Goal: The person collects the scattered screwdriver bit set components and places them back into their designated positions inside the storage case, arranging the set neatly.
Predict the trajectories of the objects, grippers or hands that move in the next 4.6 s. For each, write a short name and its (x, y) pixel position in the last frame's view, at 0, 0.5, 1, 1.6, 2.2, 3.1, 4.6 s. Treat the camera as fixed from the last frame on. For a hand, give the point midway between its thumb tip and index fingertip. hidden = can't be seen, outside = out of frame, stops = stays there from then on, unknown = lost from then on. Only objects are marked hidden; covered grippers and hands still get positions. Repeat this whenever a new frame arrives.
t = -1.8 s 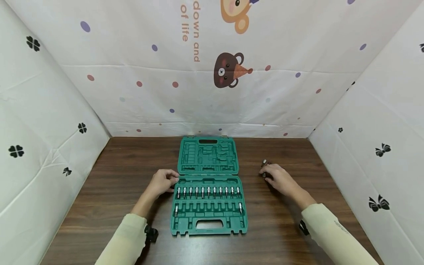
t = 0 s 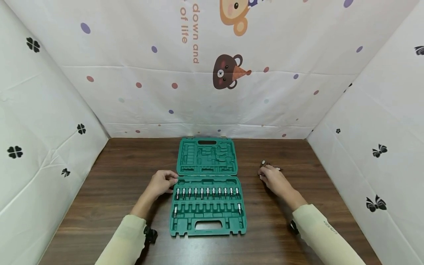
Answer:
silver and black socket bit: (260, 175) (255, 178) (248, 180) (234, 186) (217, 193) (191, 201) (183, 212)
right hand: (262, 177) (256, 179) (249, 180) (235, 186) (217, 194) (190, 203) (180, 207)

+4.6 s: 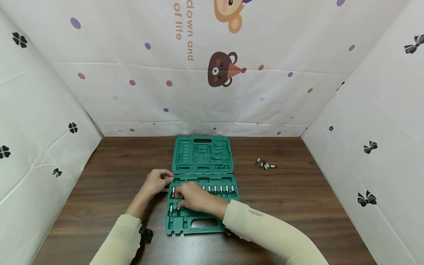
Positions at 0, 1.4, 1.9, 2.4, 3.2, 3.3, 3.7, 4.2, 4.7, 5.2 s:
right hand: (176, 206) (176, 206) (180, 204) (198, 193) (234, 176) (236, 175) (254, 168) (267, 165) (273, 165) (274, 167)

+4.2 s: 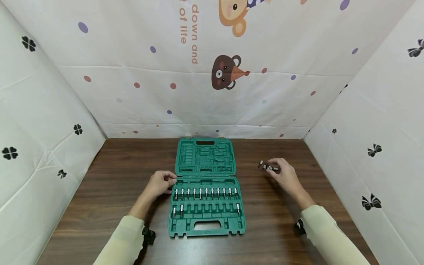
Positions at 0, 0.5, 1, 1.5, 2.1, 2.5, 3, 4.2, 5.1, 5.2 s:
silver and black socket bit: (276, 169) (276, 169) (276, 169) (276, 169) (278, 169) (275, 169) (265, 169) (227, 181) (199, 196) (197, 197)
right hand: (270, 167) (276, 168) (277, 169) (277, 170) (280, 170) (276, 170) (266, 170) (227, 184) (199, 199) (197, 201)

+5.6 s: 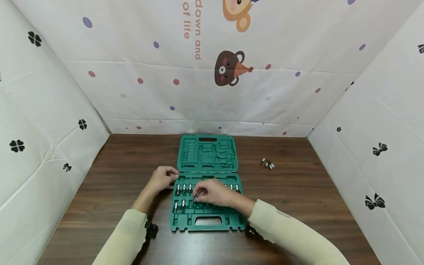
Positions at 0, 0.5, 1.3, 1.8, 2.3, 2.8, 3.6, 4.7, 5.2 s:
silver and black socket bit: (195, 198) (191, 202) (190, 206) stops
right hand: (194, 202) (190, 206) (187, 204) (187, 204) (187, 203) (191, 200) (227, 175) (273, 163) (276, 163)

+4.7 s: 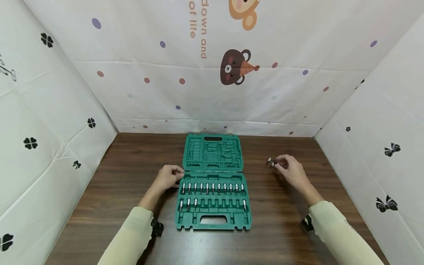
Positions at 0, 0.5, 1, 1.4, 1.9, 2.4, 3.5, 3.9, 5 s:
silver and black socket bit: (279, 165) (279, 165) (278, 165) (280, 166) (281, 166) (281, 165) (252, 170) (239, 176) (210, 196)
right hand: (279, 163) (282, 163) (282, 164) (282, 166) (283, 167) (283, 165) (252, 172) (238, 178) (209, 199)

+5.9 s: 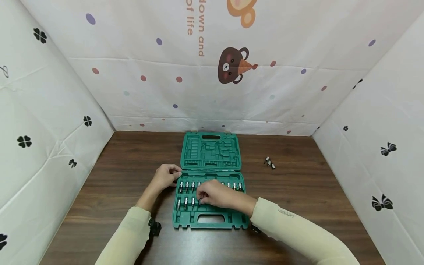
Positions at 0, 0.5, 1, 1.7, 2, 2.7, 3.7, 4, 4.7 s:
right hand: (199, 204) (197, 201) (198, 201) (198, 201) (200, 198) (222, 188) (266, 167) (274, 166) (275, 167)

